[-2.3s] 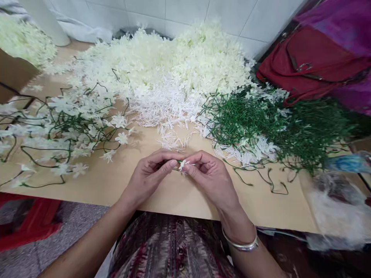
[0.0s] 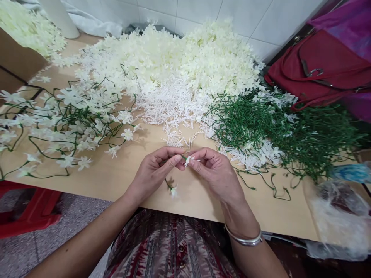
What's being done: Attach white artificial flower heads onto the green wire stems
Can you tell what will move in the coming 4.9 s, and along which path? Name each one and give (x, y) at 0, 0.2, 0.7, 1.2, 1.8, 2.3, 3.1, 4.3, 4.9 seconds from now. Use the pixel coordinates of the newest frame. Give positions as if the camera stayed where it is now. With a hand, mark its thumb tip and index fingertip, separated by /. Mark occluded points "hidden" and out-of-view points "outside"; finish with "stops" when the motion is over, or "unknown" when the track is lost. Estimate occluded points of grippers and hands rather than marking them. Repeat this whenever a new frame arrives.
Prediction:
left hand: (183, 156)/(186, 154) (184, 157)/(184, 161) (185, 160)/(183, 166) (184, 156)/(181, 163) (184, 160)/(182, 165) (186, 161)/(184, 168) unknown
right hand: (186, 160)/(191, 162) (187, 161)/(192, 162) (184, 161)/(188, 165) (187, 163)/(188, 155) (187, 160)/(188, 162) (186, 163)/(190, 164) (198, 151)/(195, 152) (203, 119)/(199, 118) (195, 118)/(194, 113)

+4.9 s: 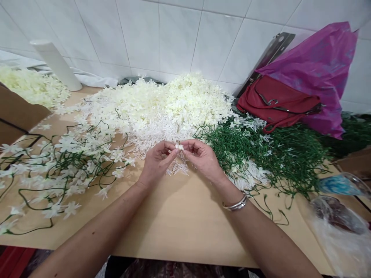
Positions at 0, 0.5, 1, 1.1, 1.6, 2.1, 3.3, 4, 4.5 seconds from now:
green wire stem: hidden hidden (194, 138) (189, 139) hidden hidden hidden (183, 167) (183, 167)
left hand: (179, 150)/(176, 151) (178, 151)/(174, 155) (178, 146)/(174, 145) (177, 144)/(173, 145) (165, 137)/(162, 141) (172, 144)/(171, 146) (166, 139)/(166, 140) (175, 146)/(176, 144) (176, 148)/(176, 147)
right hand: (180, 150)/(180, 145) (180, 152)/(180, 154) (205, 135)/(202, 135) (203, 136)/(199, 136) (201, 136)/(202, 136) (185, 148)/(184, 151) (180, 146)/(180, 146) (176, 149)/(180, 149) (178, 148)/(181, 150)

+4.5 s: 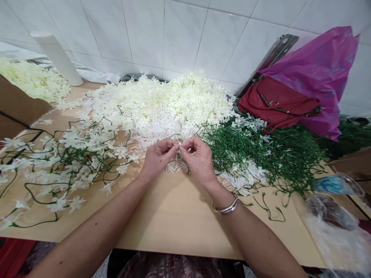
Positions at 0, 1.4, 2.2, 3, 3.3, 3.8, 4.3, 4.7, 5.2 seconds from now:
green wire stem: (185, 166) (185, 166) (185, 166) (179, 160) (169, 167) (171, 171) (169, 177) (167, 178) (171, 177)
white artificial flower head: hidden hidden (179, 138) (191, 138) (181, 148) (180, 150) (177, 154) stops
left hand: (179, 146)/(179, 146) (174, 148)/(179, 144) (180, 140)/(184, 133) (173, 138)/(172, 136) (172, 152)/(171, 150) (176, 154)/(175, 154) (178, 155)/(173, 158) stops
right hand: (181, 146)/(184, 148) (185, 145)/(187, 147) (201, 137)/(199, 137) (191, 140)/(194, 139) (181, 152)/(184, 149) (180, 153)/(182, 151) (179, 157)/(180, 156) (176, 157)/(179, 156) (179, 156)/(177, 150)

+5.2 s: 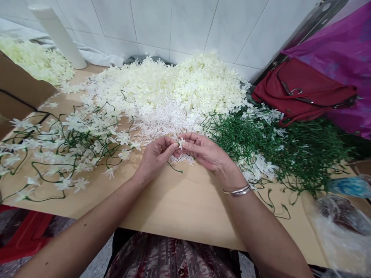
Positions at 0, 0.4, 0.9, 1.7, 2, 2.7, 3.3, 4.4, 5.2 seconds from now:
green wire stem: (173, 166) (173, 168) (169, 170) (172, 167) (170, 168) (173, 177) (168, 175) stops
white artificial flower head: (181, 143) (182, 145) (180, 149) (182, 142) (180, 147) (189, 163) stops
left hand: (181, 144)/(178, 147) (180, 145)/(179, 148) (181, 147)/(180, 150) (181, 142)/(178, 146) (183, 146)/(179, 149) (184, 161)/(185, 163) (171, 147)/(173, 147) (175, 142)/(176, 137) (174, 141)/(177, 136)
right hand: (182, 145)/(180, 139) (181, 146)/(184, 146) (179, 148)/(183, 148) (181, 142)/(184, 143) (180, 146)/(184, 146) (188, 141)/(192, 142) (192, 150)/(192, 153) (182, 142)/(181, 142) (193, 134)/(192, 134)

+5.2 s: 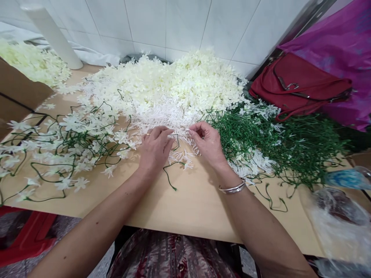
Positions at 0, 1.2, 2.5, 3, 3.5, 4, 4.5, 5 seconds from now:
white artificial flower head: hidden (188, 118) (191, 127) (191, 127) (178, 135) (179, 133) (176, 137) (192, 131)
left hand: (172, 139)/(174, 134) (183, 122)/(186, 117) (173, 127)/(171, 125) (174, 134)/(172, 137) (177, 137)/(174, 142) (175, 137)/(176, 141) (174, 140)/(175, 140) (172, 188)/(176, 189)
right hand: (190, 131)/(190, 132) (204, 120)/(204, 121) (194, 124)/(193, 124) (193, 125)/(192, 126) (178, 137)/(181, 140) (177, 137)/(180, 140) (175, 136)/(178, 135) (191, 126)/(194, 127)

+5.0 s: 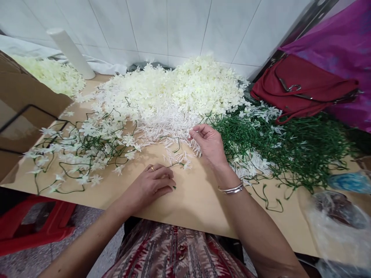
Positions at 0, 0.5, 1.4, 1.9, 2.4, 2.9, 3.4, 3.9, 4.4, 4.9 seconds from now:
green wire stem: (169, 171) (163, 151) (165, 158) (164, 159) (166, 159) (166, 159) (161, 157) (158, 138) hidden hidden
white artificial flower head: (190, 135) (176, 146) (168, 155) (164, 155) (167, 152) (167, 153) (160, 149) hidden hidden hidden
left hand: (172, 186)/(176, 186) (159, 152)/(159, 152) (165, 155)/(165, 158) (164, 154)/(165, 156) (165, 155)/(165, 155) (165, 155)/(164, 157) (155, 149)/(155, 150) (129, 143)/(151, 141) (119, 125)/(117, 119) (151, 140)/(153, 128)
right hand: (188, 131)/(192, 131) (176, 145)/(177, 145) (166, 153)/(169, 154) (162, 154)/(166, 154) (167, 152)/(170, 150) (165, 153)/(169, 154) (166, 147)/(170, 146) (183, 138)/(183, 139) (184, 138)/(184, 139) (175, 141)/(179, 140)

